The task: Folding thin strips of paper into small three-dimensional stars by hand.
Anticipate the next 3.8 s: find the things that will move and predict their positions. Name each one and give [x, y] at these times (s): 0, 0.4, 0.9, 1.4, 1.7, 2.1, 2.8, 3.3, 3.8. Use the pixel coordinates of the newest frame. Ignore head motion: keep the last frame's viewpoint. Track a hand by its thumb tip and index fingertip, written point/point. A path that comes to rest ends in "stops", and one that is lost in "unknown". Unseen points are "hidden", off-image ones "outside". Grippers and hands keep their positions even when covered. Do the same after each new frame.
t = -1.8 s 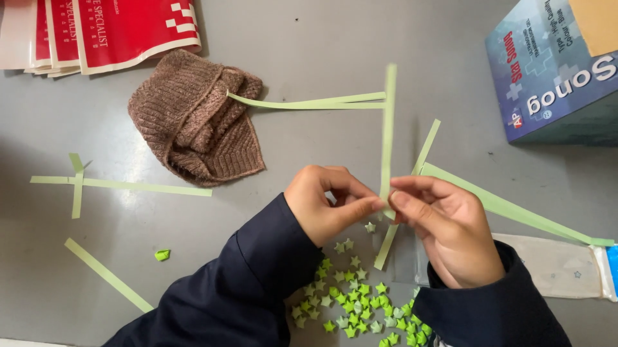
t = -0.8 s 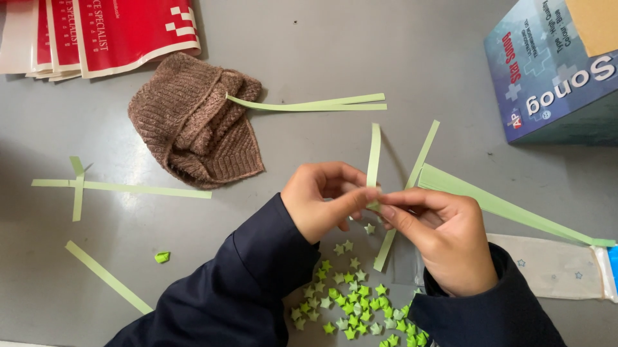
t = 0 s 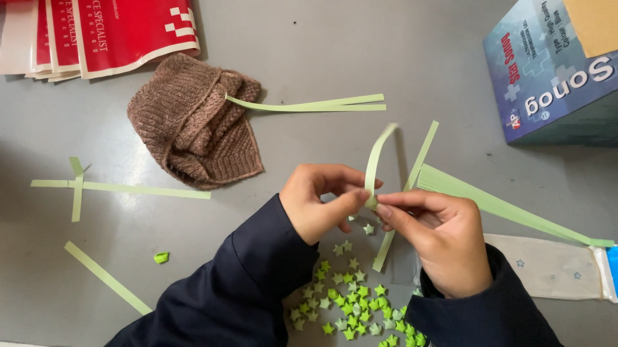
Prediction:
pale green paper strip: [371, 175] [365, 174] [363, 173] [372, 176] [366, 172] [372, 175] [377, 185] [380, 187] [380, 194]
left hand: [367, 193]/[378, 189] [370, 185]/[369, 197] [372, 186]/[367, 199] [372, 192]/[372, 200] [368, 190]/[367, 198] [375, 196]/[374, 201] [380, 209]/[376, 210] [372, 211]/[373, 212] [379, 222]/[377, 217]
right hand: [378, 211]/[377, 202] [374, 215]/[370, 208] [373, 214]/[370, 208] [378, 209]/[376, 201] [389, 209]/[384, 194] [386, 214]/[386, 194] [380, 218]/[386, 201] [377, 221]/[384, 208] [381, 234]/[381, 217]

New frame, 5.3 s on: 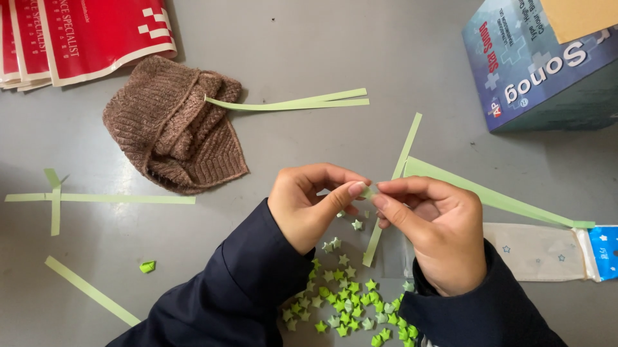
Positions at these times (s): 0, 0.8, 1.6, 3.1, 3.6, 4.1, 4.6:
left hand: [362, 185]/[366, 186] [370, 198]/[380, 198] [358, 182]/[362, 186] [363, 193]/[369, 194] [368, 193]/[382, 192] [362, 183]/[371, 186] [370, 201]/[384, 197]

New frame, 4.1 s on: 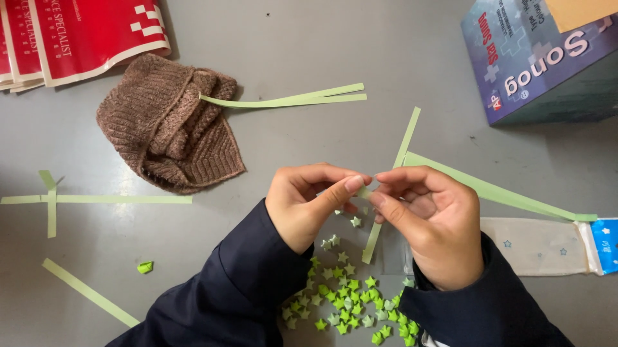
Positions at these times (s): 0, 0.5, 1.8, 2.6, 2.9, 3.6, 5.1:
left hand: [360, 180]/[369, 183] [368, 198]/[382, 194] [365, 195]/[386, 186] [361, 182]/[369, 184] [365, 188]/[376, 193] [365, 195]/[375, 193] [366, 186]/[371, 179]

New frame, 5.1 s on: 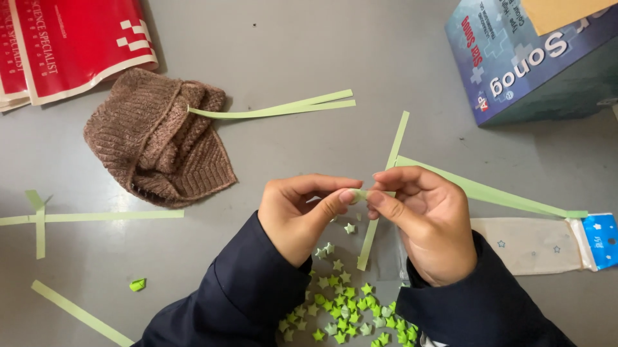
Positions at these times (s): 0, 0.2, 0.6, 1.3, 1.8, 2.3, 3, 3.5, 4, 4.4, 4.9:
pale green paper strip: [359, 195] [358, 199] [364, 195] [361, 205] [359, 193] [359, 196] [360, 210] [364, 197] [356, 198] [359, 194] [365, 213]
left hand: [354, 193]/[360, 185] [353, 194]/[359, 190] [359, 200]/[375, 186] [357, 199]/[363, 198] [353, 190]/[357, 185] [355, 194]/[359, 189] [357, 205]/[362, 206] [355, 199]/[377, 192] [349, 188]/[359, 199] [349, 190]/[353, 202] [365, 204]/[354, 205]
right hand: [370, 198]/[376, 182] [370, 200]/[376, 184] [364, 203]/[376, 181] [368, 207]/[375, 180] [375, 195]/[377, 173] [368, 200]/[371, 177] [372, 213]/[375, 188] [365, 204]/[379, 186] [345, 205]/[360, 191] [357, 199]/[360, 183] [355, 201]/[356, 192]

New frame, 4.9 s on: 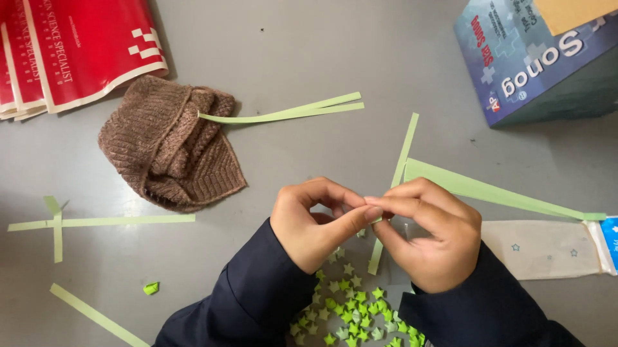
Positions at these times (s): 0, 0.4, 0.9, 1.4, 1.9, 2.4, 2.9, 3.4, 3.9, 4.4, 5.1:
pale green paper strip: [377, 219] [374, 215] [365, 221] [367, 231] [383, 217] [384, 198] [375, 202] stops
left hand: [377, 210]/[365, 211] [378, 223]/[378, 199] [363, 210]/[363, 213] [367, 216]/[370, 219] [361, 212]/[367, 215] [373, 209]/[369, 205] [366, 202]/[359, 198] [362, 200]/[351, 182] [362, 200]/[359, 194] [348, 202]/[357, 205] [342, 199]/[356, 204]
right hand: [367, 206]/[368, 198] [365, 215]/[374, 212] [369, 226]/[359, 222] [371, 235]/[363, 228] [393, 223]/[380, 215] [389, 212]/[382, 194] [378, 217]/[376, 196] stops

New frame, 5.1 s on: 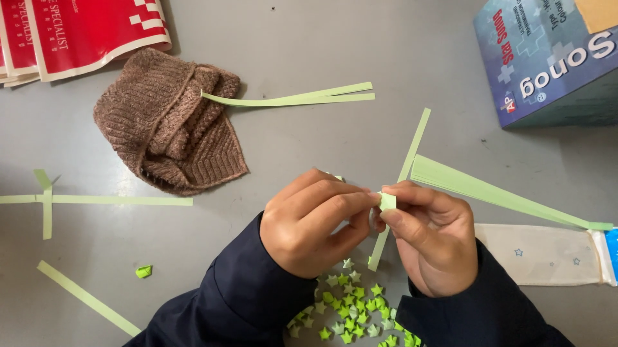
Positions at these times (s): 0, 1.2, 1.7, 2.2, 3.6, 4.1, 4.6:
pale green paper strip: [387, 201] [387, 210] [388, 213] [387, 213] [374, 204] [370, 213] [373, 217]
left hand: [356, 195]/[372, 200] [374, 221]/[362, 193] [377, 217]/[377, 198] [374, 211]/[381, 203] [377, 220]/[376, 184] [381, 237]/[385, 201] [378, 237]/[383, 207]
right hand: [388, 216]/[387, 194] [386, 226]/[391, 201] [386, 226]/[392, 206] [383, 225]/[389, 203] [382, 210]/[378, 211] [390, 214]/[379, 218] [392, 216]/[382, 221]

